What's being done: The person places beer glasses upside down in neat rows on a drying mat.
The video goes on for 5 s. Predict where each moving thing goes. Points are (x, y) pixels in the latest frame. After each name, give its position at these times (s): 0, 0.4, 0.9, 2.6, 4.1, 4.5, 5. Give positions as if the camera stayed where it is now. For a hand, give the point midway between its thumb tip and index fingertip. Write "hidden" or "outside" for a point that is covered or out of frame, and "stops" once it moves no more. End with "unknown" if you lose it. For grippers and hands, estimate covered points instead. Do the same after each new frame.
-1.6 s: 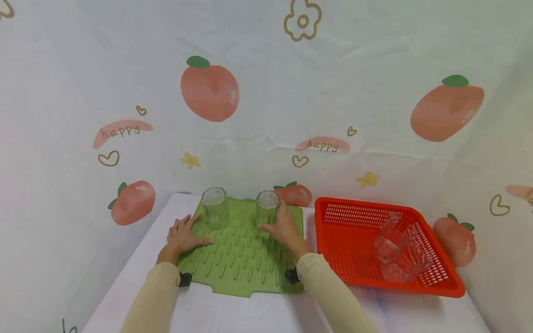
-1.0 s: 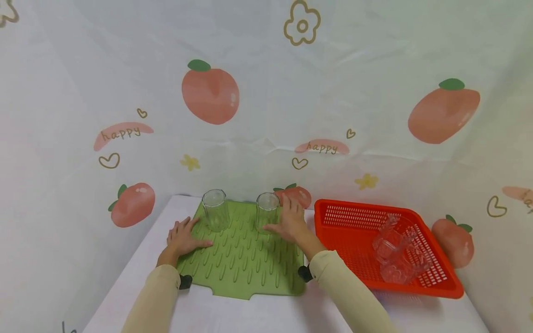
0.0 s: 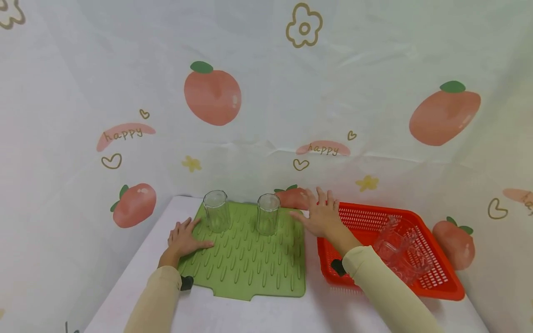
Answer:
clear glass beer mug: (393, 241) (393, 241) (393, 241) hidden (381, 225) (372, 218) (354, 211)
right hand: (297, 201) (318, 201) (342, 205) unknown

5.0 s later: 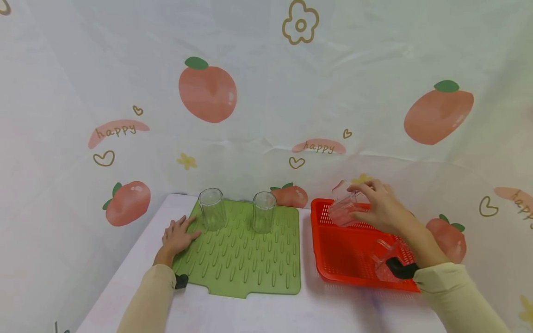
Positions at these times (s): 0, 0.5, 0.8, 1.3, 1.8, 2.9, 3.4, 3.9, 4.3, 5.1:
clear glass beer mug: (350, 209) (333, 203) (320, 202) (295, 212) (275, 223) (236, 248) (232, 249) (223, 246) (214, 247) (209, 244)
left hand: (193, 225) (194, 226) (194, 226) (194, 227) (194, 226) (195, 227) (193, 226) (183, 222) (176, 223) (190, 236)
right hand: (349, 205) (332, 202) (320, 201) (299, 214) (282, 227) (242, 253) (238, 253) (227, 252) (218, 251) (216, 247)

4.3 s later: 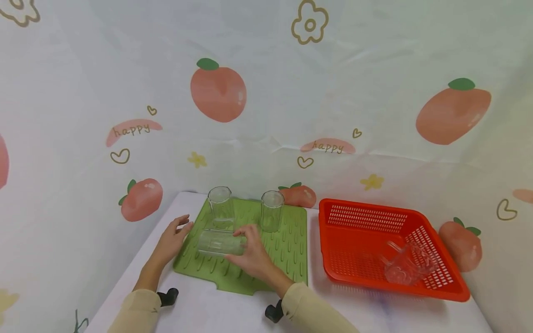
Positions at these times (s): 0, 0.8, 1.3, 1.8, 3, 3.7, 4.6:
clear glass beer mug: (222, 243) (218, 240) (217, 241) (218, 241) (221, 242) (220, 239) (209, 240)
left hand: (186, 220) (200, 233) (200, 231) (205, 231) (196, 216) (198, 224) (190, 228)
right hand: (226, 248) (224, 243) (223, 246) (220, 248) (220, 247) (213, 244) (205, 244)

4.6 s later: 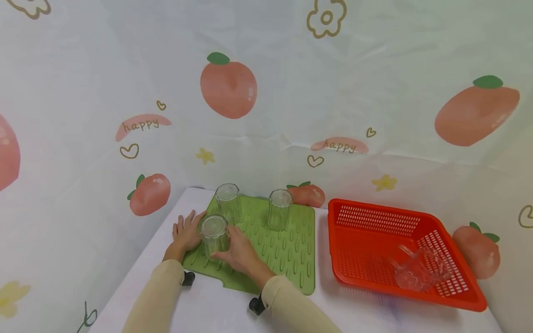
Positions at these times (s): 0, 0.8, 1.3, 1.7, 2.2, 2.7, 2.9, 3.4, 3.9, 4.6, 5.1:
right hand: (212, 242) (214, 242) (222, 237) (229, 236) (244, 232) (262, 225) (268, 224) (289, 221) (313, 218) (342, 222) (366, 224)

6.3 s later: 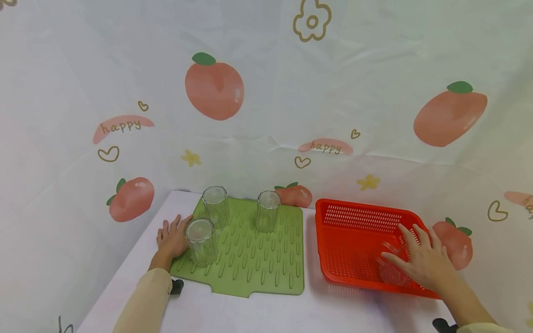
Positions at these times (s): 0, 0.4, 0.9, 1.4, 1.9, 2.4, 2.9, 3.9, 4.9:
clear glass beer mug: (400, 266) (400, 266) (400, 266) (400, 266) (397, 266) (392, 259) (383, 251) (367, 244) (340, 233)
right hand: (393, 241) (396, 248) (399, 255) (399, 257) (397, 258) (394, 250) (386, 243) (372, 238) (351, 229)

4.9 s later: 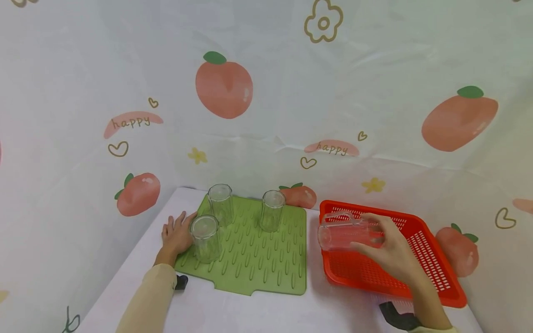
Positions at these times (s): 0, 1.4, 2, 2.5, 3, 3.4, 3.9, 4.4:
clear glass beer mug: (347, 234) (294, 240) (288, 243) (288, 240) (281, 240) (276, 240) (278, 236) (278, 236)
left hand: (186, 226) (186, 226) (185, 222) (181, 201) (196, 193) (221, 196) (254, 222) (257, 232)
right hand: (356, 231) (307, 238) (301, 242) (301, 239) (292, 239) (288, 238) (289, 235) (290, 234)

